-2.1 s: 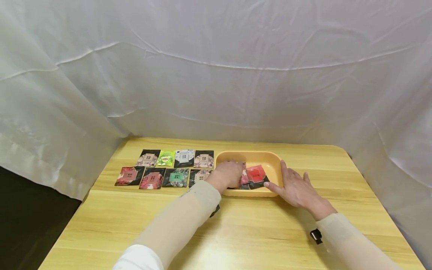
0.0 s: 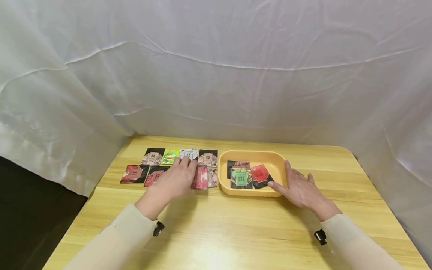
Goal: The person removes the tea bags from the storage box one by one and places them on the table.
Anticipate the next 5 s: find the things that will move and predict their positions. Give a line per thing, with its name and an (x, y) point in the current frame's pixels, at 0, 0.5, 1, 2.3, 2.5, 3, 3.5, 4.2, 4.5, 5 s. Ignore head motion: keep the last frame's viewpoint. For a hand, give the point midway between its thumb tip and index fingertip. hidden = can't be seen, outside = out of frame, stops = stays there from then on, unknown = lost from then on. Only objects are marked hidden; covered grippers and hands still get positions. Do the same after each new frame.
pink-red and black tea bag: (198, 178) (204, 198) stops
green and black tea bag: (241, 178) (241, 178) (241, 178) (241, 178) (243, 178) (244, 177) (243, 173) (243, 169) (242, 167) (229, 165)
left hand: (197, 179) (203, 199) (205, 203) (241, 176) (242, 180) (244, 183) (245, 175) (246, 171) (245, 169) (232, 166)

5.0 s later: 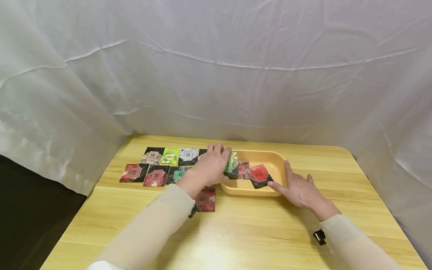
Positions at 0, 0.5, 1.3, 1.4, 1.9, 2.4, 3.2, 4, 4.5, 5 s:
green and black tea bag: (229, 164) (196, 169) (175, 196) (174, 196) (177, 196) (178, 196) (175, 193) stops
left hand: (232, 165) (199, 171) (178, 196) (178, 196) (180, 196) (181, 196) (239, 170) (242, 175) stops

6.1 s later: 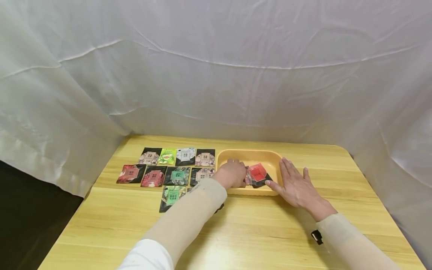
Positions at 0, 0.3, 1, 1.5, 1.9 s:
dark red and black tea bag: (244, 177) (245, 175) (245, 171) (238, 165) (226, 165)
left hand: (244, 178) (244, 178) (244, 172) (238, 166) (226, 168)

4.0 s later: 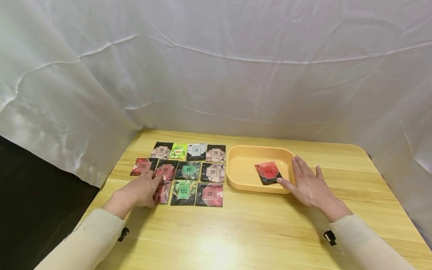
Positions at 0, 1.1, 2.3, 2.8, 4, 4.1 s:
bright red and black tea bag: (269, 173) (269, 173) (256, 171) (257, 170) (256, 166) hidden
left hand: (160, 191) (243, 164) (258, 174) (255, 173) (254, 167) unknown

